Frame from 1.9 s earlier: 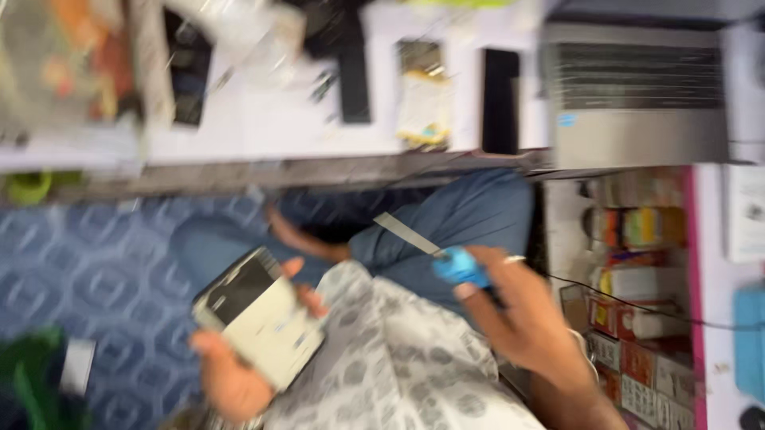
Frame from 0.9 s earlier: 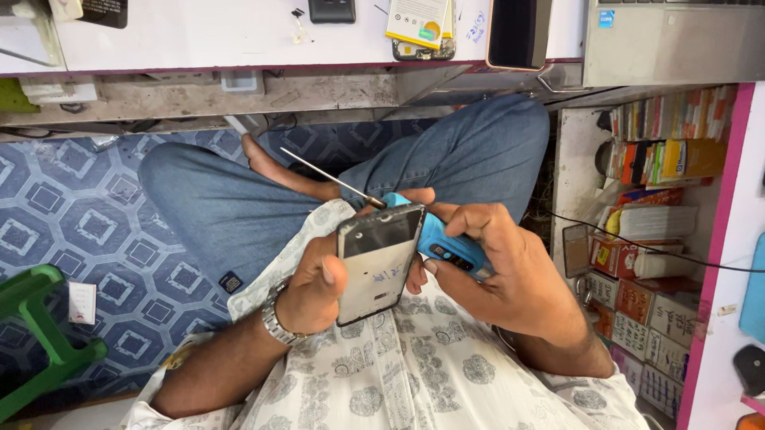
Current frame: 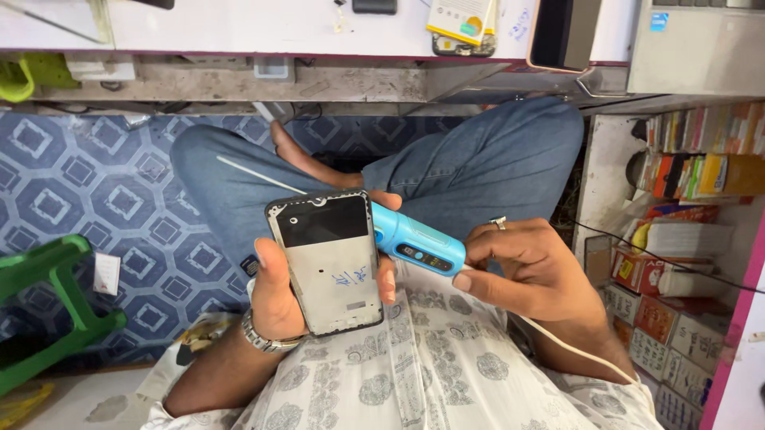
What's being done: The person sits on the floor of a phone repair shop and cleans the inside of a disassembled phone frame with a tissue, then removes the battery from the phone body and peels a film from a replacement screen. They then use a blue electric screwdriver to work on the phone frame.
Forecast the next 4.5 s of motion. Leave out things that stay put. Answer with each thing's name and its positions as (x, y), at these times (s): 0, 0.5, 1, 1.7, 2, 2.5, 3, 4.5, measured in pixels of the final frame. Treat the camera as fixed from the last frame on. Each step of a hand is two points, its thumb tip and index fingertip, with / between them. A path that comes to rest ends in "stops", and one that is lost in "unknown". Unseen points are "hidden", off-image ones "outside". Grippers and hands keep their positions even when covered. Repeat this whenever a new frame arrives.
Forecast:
disassembled phone frame: (329, 264) (302, 264) (349, 258) (273, 261) (267, 253) (267, 247) (285, 251) (369, 288)
blue electric screwdriver: (406, 238) (380, 237) (405, 239) (398, 214) (396, 227) (399, 239) (405, 244) (464, 222)
white charging cable: (559, 343) (620, 298) hidden hidden hidden hidden hidden hidden
left hand: (249, 245)/(375, 196) (213, 243)/(329, 186) (288, 234)/(381, 204) (202, 244)/(302, 207) (193, 240)/(289, 193) (185, 231)/(283, 181) (209, 257)/(314, 204) (337, 270)/(350, 254)
right hand: (469, 287)/(467, 280) (572, 206)/(550, 219) (424, 239)/(389, 233) (413, 193)/(381, 209) (409, 210)/(377, 213) (412, 237)/(382, 227) (422, 252)/(390, 227) (429, 236)/(447, 212)

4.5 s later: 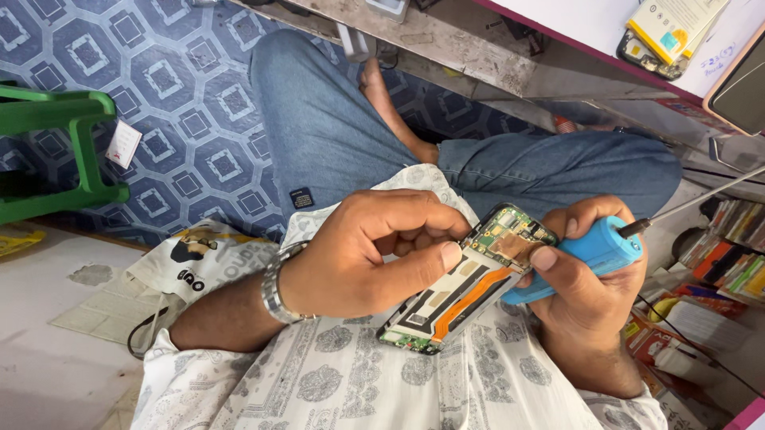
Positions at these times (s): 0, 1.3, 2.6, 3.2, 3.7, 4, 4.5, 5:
disassembled phone frame: (464, 282) (412, 227) (416, 284) (413, 266) (406, 257) (406, 255) (408, 253) (405, 241)
blue electric screwdriver: (588, 253) (548, 232) (523, 265) (496, 269) (500, 268) (497, 269) (499, 269) (505, 271)
left hand: (450, 255)/(464, 242) (407, 189)/(466, 155) (365, 245)/(449, 189) (426, 248)/(442, 198) (419, 237)/(437, 201) stops
right hand: (541, 251)/(570, 235) (547, 233)/(535, 199) (507, 285)/(532, 225) (485, 285)/(497, 230) (491, 286)/(503, 232) (488, 288)/(502, 232) (489, 285)/(506, 231) (494, 284)/(513, 232)

